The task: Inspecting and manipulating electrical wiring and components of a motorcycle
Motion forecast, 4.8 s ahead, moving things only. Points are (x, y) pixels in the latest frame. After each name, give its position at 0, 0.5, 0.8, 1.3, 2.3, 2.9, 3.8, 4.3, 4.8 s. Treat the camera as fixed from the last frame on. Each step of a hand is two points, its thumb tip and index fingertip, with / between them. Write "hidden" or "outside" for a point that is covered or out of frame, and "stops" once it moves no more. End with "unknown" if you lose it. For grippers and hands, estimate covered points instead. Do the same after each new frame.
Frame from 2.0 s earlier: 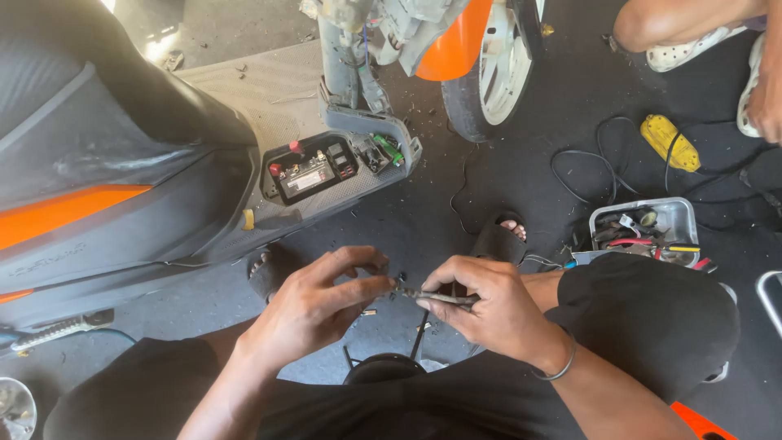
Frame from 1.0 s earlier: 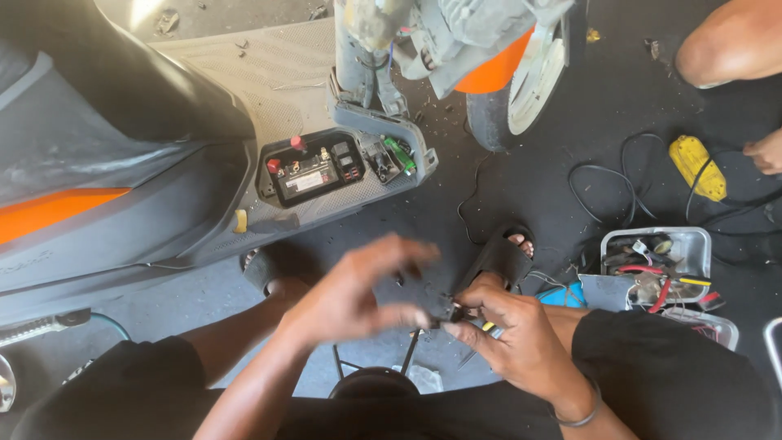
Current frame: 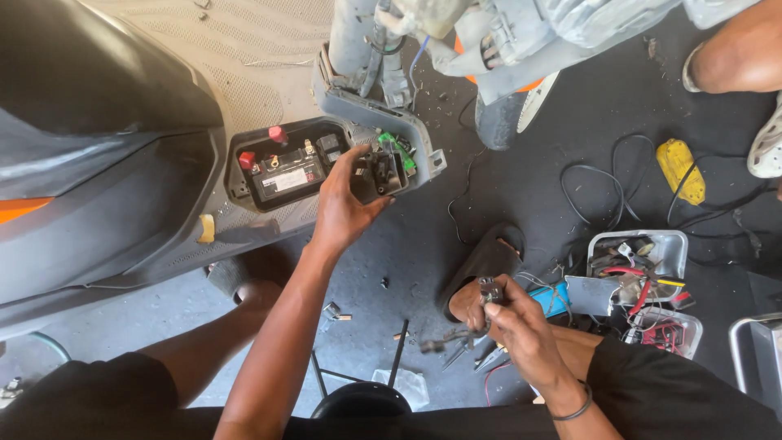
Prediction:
black switch with wiring harness: (489, 293) (481, 311) (469, 311) (448, 342) (455, 359) (457, 367) (471, 357) (485, 348) (477, 347)
dark grey open switch housing: (382, 172) (408, 195) (442, 238) (421, 287) (428, 311) (430, 323) (445, 303) (457, 291) (451, 281)
small grey switch button cap: hidden hidden (436, 231) (416, 279) hidden hidden (410, 307) hidden hidden
left hand: (389, 200)/(366, 148) (415, 224)/(397, 170) (440, 275)/(432, 206) (412, 325)/(401, 254) (405, 307)/(409, 299) (412, 315)/(397, 322) (407, 323)/(407, 303) (387, 275)/(387, 252) (432, 305)/(431, 330)
right hand: (488, 306)/(485, 311) (465, 279)/(459, 267) (479, 243)/(465, 247) (448, 281)/(436, 288) (449, 305)/(432, 303) (449, 311)/(428, 310) (478, 299)/(445, 289) (485, 288)/(458, 280) (473, 291)/(449, 280)

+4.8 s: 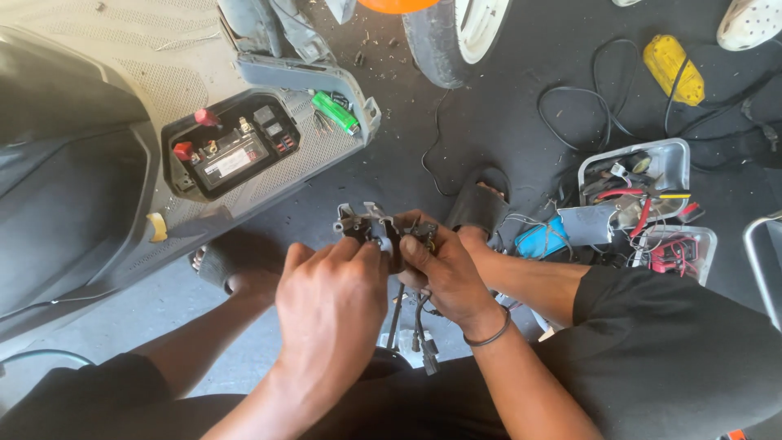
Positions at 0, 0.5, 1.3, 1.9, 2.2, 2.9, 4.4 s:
black switch with wiring harness: (422, 297) (423, 297) (427, 291) (439, 279) (435, 284) (397, 353) (409, 341)
dark grey open switch housing: (373, 235) (379, 240) (382, 235) (402, 216) (396, 218) (361, 281) (364, 283)
small grey switch button cap: hidden hidden hidden hidden hidden (302, 291) (261, 283)
left hand: (366, 263)/(366, 288) (361, 266)/(373, 280) (346, 237)/(348, 231) (334, 147)/(333, 141) (320, 181)/(325, 157) (332, 320)/(299, 275) (300, 301)/(290, 261)
right hand: (405, 241)/(388, 234) (409, 242)/(387, 235) (415, 228)/(396, 227) (429, 208)/(413, 219) (426, 207)/(411, 227) (395, 258)/(365, 267) (397, 263)/(370, 262)

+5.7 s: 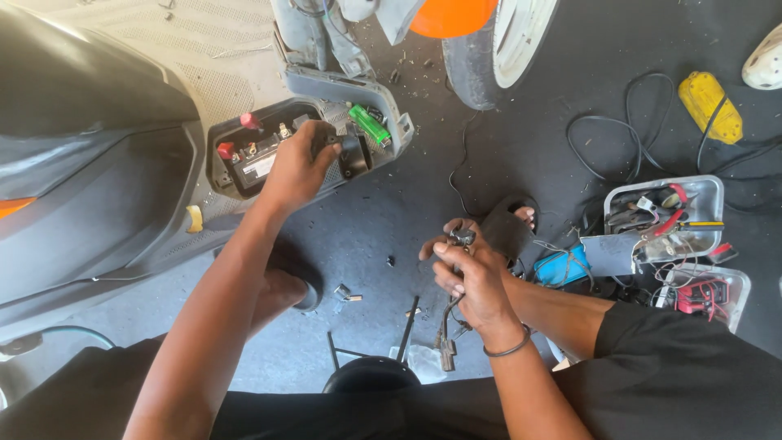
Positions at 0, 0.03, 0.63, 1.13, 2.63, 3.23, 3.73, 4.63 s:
black switch with wiring harness: (461, 242) (461, 241) (448, 250) (443, 246) (378, 317) (346, 341) (351, 345) (360, 345)
small grey switch button cap: hidden hidden hidden hidden (322, 295) (301, 341) (292, 325) (297, 311)
left hand: (338, 148)/(331, 131) (338, 147)/(332, 130) (342, 148)/(338, 122) (341, 143)/(338, 118) (348, 328)/(333, 267) (320, 363)/(305, 319) (318, 357)/(287, 317) (307, 328)/(309, 292)
right hand: (438, 247)/(447, 228) (438, 247)/(447, 228) (441, 265)/(449, 238) (429, 251)/(433, 241) (389, 309)/(380, 310) (363, 337)/(340, 326) (359, 341)/(361, 323) (376, 337)/(369, 326)

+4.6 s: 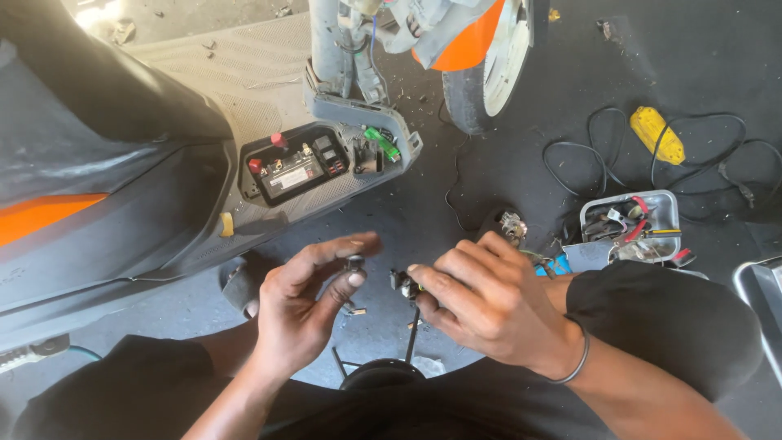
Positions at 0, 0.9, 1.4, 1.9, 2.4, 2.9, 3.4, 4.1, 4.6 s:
black switch with wiring harness: (408, 286) (405, 294) (401, 286) (404, 283) (407, 277) (401, 282) (391, 291) (384, 321) (382, 318)
small grey switch button cap: (354, 264) (387, 283) (381, 275) (361, 273) (359, 263) (378, 272) (377, 281) (368, 289) (367, 285)
left hand: (363, 278)/(364, 248) (386, 299)/(376, 279) (379, 293)/(370, 272) (367, 288)/(355, 273) (348, 265)/(348, 264) (372, 282)/(369, 273) (369, 294)/(361, 287) (357, 301)/(350, 284) (356, 297)/(350, 279)
right hand: (420, 280)/(416, 269) (421, 291)/(428, 292) (400, 292)/(402, 275) (400, 300)/(402, 269) (401, 293)/(408, 264) (415, 280)/(412, 273) (395, 296)/(404, 283) (396, 317)/(396, 281) (391, 318)/(385, 282)

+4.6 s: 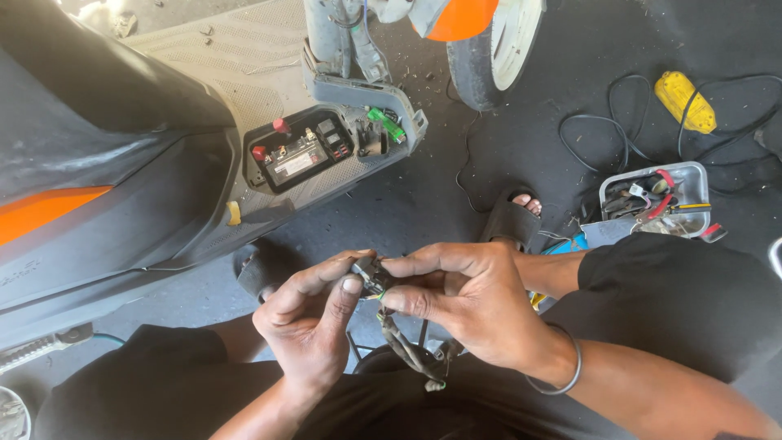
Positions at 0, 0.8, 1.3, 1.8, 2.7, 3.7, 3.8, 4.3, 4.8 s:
black switch with wiring harness: (382, 303) (391, 305) (390, 301) (413, 295) (404, 308) (402, 311) (402, 310) (400, 307) (401, 295)
small grey switch button cap: (367, 270) (375, 268) (374, 277) (390, 260) (390, 270) (387, 270) (387, 270) (386, 268) (387, 258)
left hand: (355, 282)/(348, 264) (369, 288)/(359, 271) (366, 300)/(361, 278) (382, 301)/(369, 262) (386, 299)/(369, 273) (388, 305)/(369, 270) (389, 304)/(370, 272) (388, 302)/(367, 264) (390, 290)/(371, 256)
right hand: (392, 303)/(385, 267) (399, 295)/(393, 267) (399, 301)/(393, 273) (414, 273)/(396, 268) (413, 283)/(398, 270) (407, 285)/(396, 274) (409, 282)/(398, 274) (408, 290)/(391, 277) (407, 272)/(395, 271)

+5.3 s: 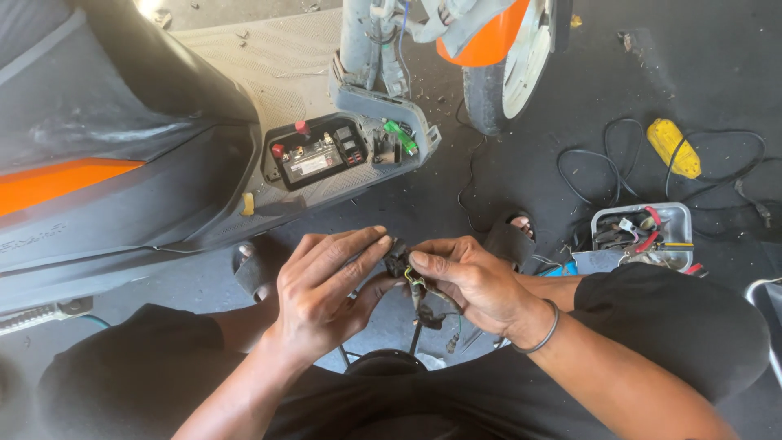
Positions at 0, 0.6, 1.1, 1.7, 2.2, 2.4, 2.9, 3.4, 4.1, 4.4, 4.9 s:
black switch with wiring harness: (412, 281) (399, 288) (394, 292) (394, 289) (392, 286) (387, 280) (390, 285) (390, 286) (395, 298) (395, 292) (396, 268)
small grey switch button cap: (398, 251) (384, 262) (379, 264) (381, 262) (383, 253) (380, 259) (382, 262) (383, 263) (388, 273) (389, 266) (390, 241)
left hand: (396, 269)/(390, 246) (384, 284)/(369, 250) (380, 288)/(363, 253) (377, 282)/(366, 255) (377, 287)/(365, 257) (380, 290)/(365, 259) (381, 289)/(372, 264) (378, 287)/(370, 266) (381, 298)/(377, 276) (382, 292)/(376, 266) (385, 268)/(375, 240)
right hand: (415, 261)/(399, 266) (400, 267)/(388, 274) (395, 271)/(381, 274) (396, 272)/(392, 281) (405, 271)/(390, 239) (392, 298)/(386, 253) (390, 306)/(388, 246) (393, 308)/(384, 249) (410, 292)/(381, 282) (410, 277)/(380, 281) (404, 251)/(380, 271)

